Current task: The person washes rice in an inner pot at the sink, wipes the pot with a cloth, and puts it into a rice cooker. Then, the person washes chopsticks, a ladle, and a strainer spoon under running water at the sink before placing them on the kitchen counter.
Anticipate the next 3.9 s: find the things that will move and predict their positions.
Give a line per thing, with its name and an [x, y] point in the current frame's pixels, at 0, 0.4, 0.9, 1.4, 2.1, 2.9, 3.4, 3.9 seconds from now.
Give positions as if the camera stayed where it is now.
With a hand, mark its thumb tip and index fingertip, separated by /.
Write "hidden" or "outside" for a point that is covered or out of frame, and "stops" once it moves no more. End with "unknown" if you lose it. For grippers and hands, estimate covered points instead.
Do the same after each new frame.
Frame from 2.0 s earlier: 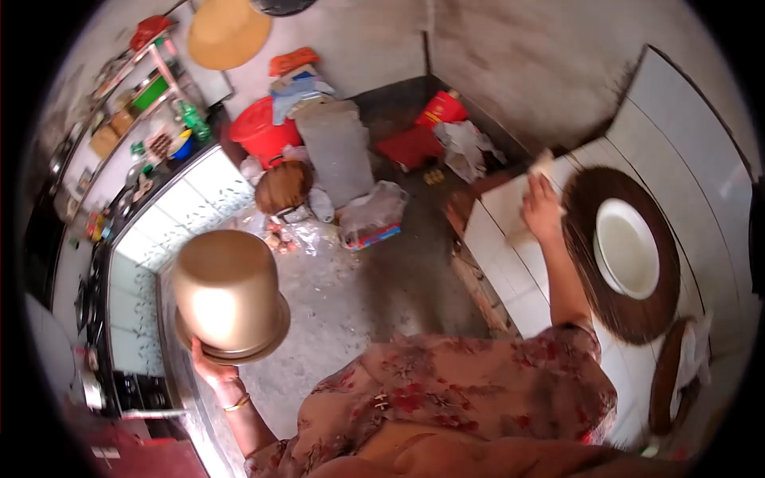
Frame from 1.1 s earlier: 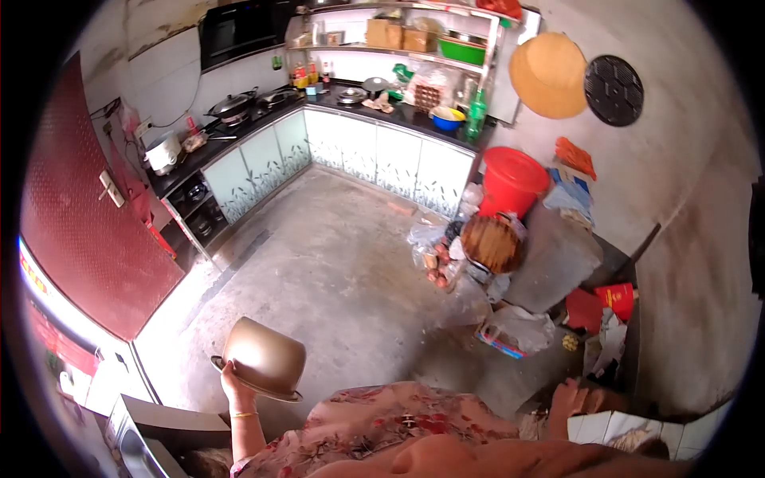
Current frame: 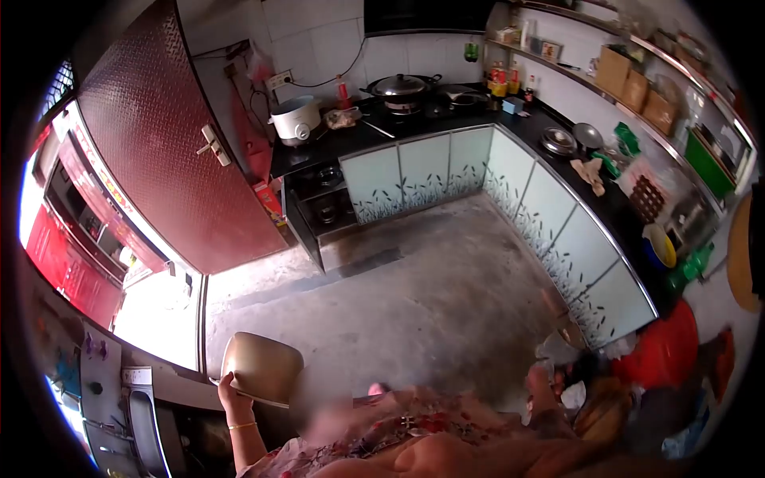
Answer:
beige ceramic inner pot: [261, 369] [255, 302] [245, 203] [253, 125] [288, 97] [289, 112] stops
left hand: [230, 372]/[237, 364] [228, 287]/[233, 285] [232, 180]/[235, 180] [265, 98]/[262, 98] [285, 80]/[284, 78] [300, 100]/[296, 99] [302, 108]/[298, 106] [301, 104]/[301, 97]
right hand: [527, 374]/[525, 376] [491, 333]/[492, 336] [479, 294]/[484, 295] [460, 211]/[463, 214] [437, 211]/[438, 212] [350, 108]/[349, 105] [341, 112]/[337, 109] [349, 115]/[345, 113]

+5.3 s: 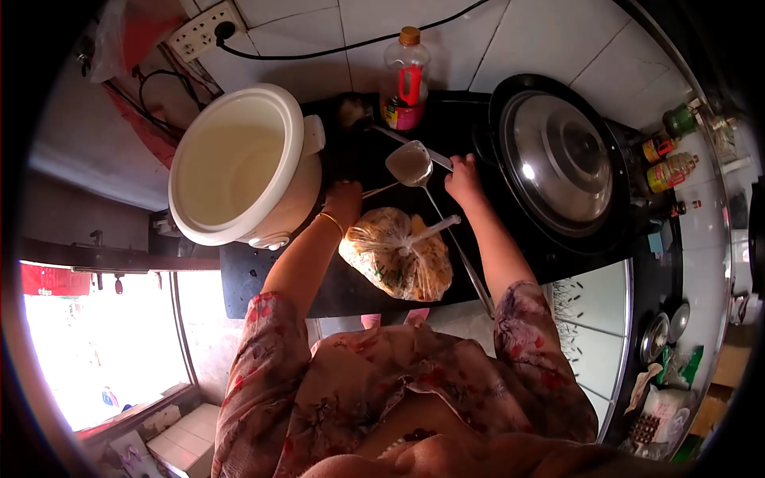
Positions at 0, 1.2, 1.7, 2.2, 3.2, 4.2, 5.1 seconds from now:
pair of pale chopsticks: [378, 191] [315, 223] [304, 219] [321, 206] [305, 187] [90, 275] [99, 316]
steel ladle: [390, 134] [382, 153] [382, 154] [384, 147] [387, 146] [325, 206] [336, 188]
white electric cooker base: [290, 206] [290, 206] [290, 206] [290, 206] [290, 206] [276, 220] [264, 221]
left hand: [351, 204]/[350, 195] [349, 208]/[350, 203] [356, 212]/[353, 202] [369, 203]/[366, 201] [375, 202]/[369, 196] [215, 244]/[208, 229] [209, 252]/[201, 229]
right hand: [451, 174]/[452, 158] [419, 179]/[418, 181] [420, 182]/[414, 177] [430, 175]/[423, 169] [437, 173]/[430, 165] [311, 134]/[311, 132] [320, 247]/[317, 237]

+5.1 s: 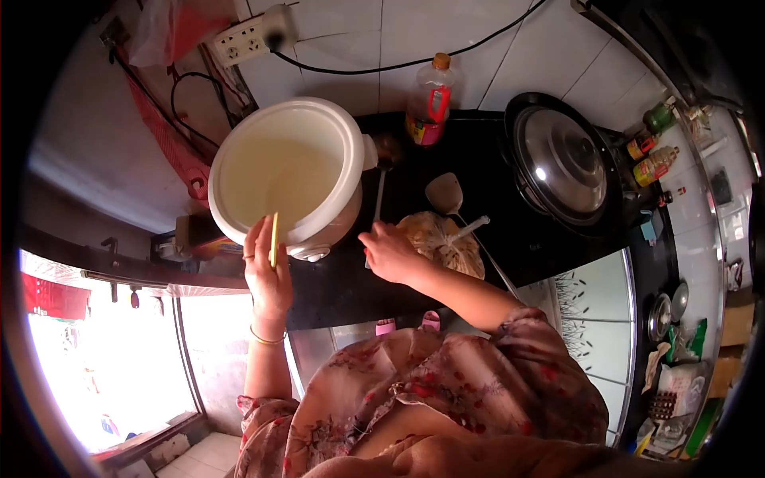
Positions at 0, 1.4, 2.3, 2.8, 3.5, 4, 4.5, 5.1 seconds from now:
pair of pale chopsticks: [274, 241] outside outside outside outside outside outside outside
steel ladle: [381, 194] [390, 182] [403, 444] outside outside outside hidden hidden
left hand: [276, 246]/[271, 221] outside outside outside outside outside outside outside
right hand: [371, 247]/[367, 239] [367, 212]/[367, 208] [431, 440]/[419, 437] outside outside outside outside outside

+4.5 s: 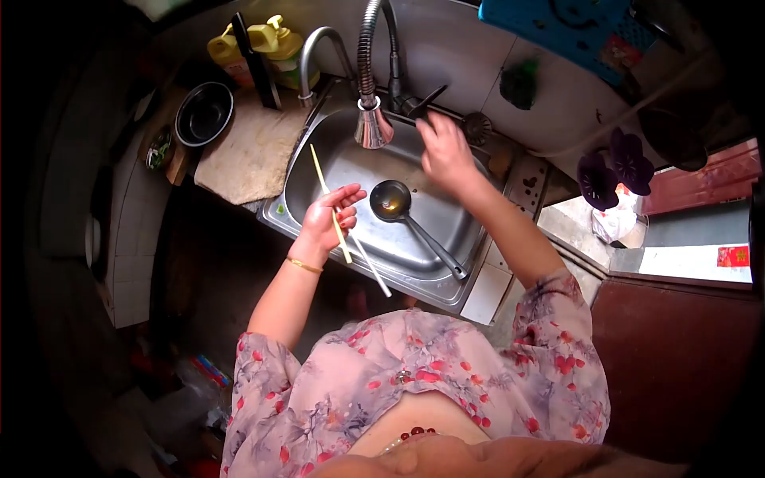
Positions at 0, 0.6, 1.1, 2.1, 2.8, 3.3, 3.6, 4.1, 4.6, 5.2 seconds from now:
pair of pale chopsticks: [341, 223] [377, 174] [362, 175] [324, 183] [336, 185] [356, 158] [367, 155] [346, 153] [346, 164] [343, 164]
left hand: [342, 189]/[355, 189] [384, 155]/[399, 153] [390, 175]/[393, 182] [355, 185]/[353, 197] [366, 182]/[365, 197] [382, 124]/[389, 140] [391, 133]/[395, 154] [363, 174]/[358, 188] [335, 201]/[328, 215] [393, 161]/[391, 164]
right hand: [431, 153]/[422, 129] [428, 136]/[427, 118] [395, 179]/[387, 185] [354, 151]/[350, 154] [371, 115]/[370, 135] [383, 113]/[381, 124] [395, 113]/[393, 122] [380, 139]/[374, 142] [401, 112]/[396, 114] [386, 128]/[392, 132]

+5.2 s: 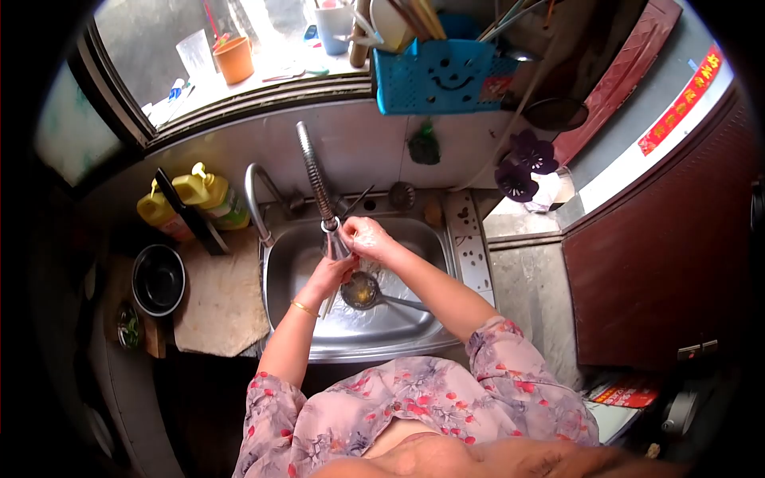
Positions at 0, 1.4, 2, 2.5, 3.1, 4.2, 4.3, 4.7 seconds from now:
pair of pale chopsticks: [336, 282] outside hidden hidden hidden hidden hidden hidden
steel ladle: [382, 298] [382, 298] [382, 298] [376, 305] [356, 314] [344, 310] [344, 309] [346, 303]
small yellowish scrubbing sponge: [433, 214] [433, 214] [433, 214] [414, 239] [356, 270] [350, 273] [348, 270] [361, 247]
left hand: [357, 259]/[356, 262] [384, 315]/[375, 316] [397, 314]/[393, 322] [382, 301]/[387, 303] [353, 335]/[359, 326] [338, 336]/[346, 325] [339, 336]/[347, 325] [347, 329]/[352, 317]

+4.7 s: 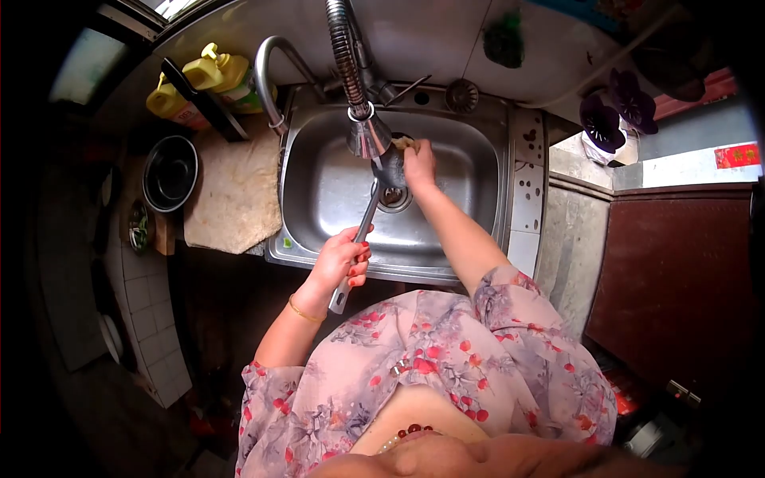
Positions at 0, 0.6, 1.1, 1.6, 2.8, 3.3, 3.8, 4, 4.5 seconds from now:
steel ladle: [371, 213] [361, 210] [379, 217] [367, 215] [380, 219] [361, 211] [355, 182] [359, 180] [373, 166]
small yellowish scrubbing sponge: [403, 145] [375, 192] [396, 146] [396, 149] [399, 153] [374, 188] [369, 172] hidden hidden
left hand: [365, 245]/[374, 230] [364, 233]/[357, 222] [375, 257]/[372, 246] [359, 256]/[357, 241] [361, 258]/[359, 243] [362, 239]/[366, 239] [365, 193]/[373, 199] [378, 184]/[391, 182] [384, 164]/[388, 167]
right hand: [410, 149]/[414, 143] [383, 201]/[378, 186] [398, 143]/[396, 142] [389, 149]/[386, 149] [390, 153]/[386, 153] [378, 172]/[368, 174] [361, 180]/[361, 176] [377, 197]/[371, 190] [407, 193]/[406, 188]

